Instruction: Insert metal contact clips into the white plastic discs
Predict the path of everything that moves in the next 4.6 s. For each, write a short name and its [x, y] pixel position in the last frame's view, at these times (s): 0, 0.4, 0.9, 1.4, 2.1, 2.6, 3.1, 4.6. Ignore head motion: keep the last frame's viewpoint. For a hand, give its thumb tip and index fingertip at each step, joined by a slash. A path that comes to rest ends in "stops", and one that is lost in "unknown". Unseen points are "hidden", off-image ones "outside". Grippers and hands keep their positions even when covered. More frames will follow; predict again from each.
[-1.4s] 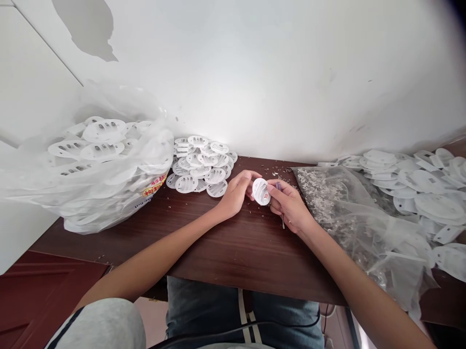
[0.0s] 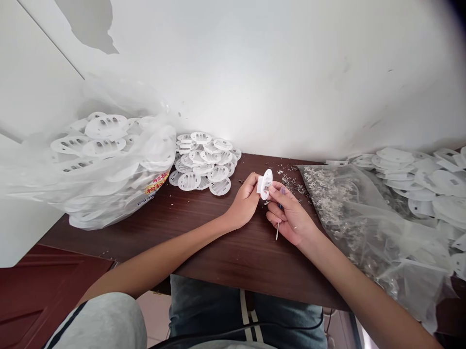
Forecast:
stack of white oval plastic discs: [265, 184] [264, 184] [264, 186] [266, 184] [266, 185] [271, 182] [258, 177] [259, 182]
purple-handled screwdriver: [282, 201] [281, 201] [279, 204] [283, 201] [282, 202] [299, 192] [282, 191] [270, 189]
left hand: [266, 183]/[264, 190] [266, 185]/[265, 190] [265, 186]/[262, 188] [267, 185]/[265, 189] [267, 186]/[263, 187] [256, 165]/[274, 179] [262, 174]/[260, 170] [266, 186]/[264, 176]
right hand: [269, 187]/[270, 188] [268, 187]/[270, 188] [267, 189]/[269, 190] [271, 188]/[271, 187] [268, 188]/[269, 187] [281, 184]/[284, 181] [271, 189]/[273, 185] [269, 192]/[269, 193]

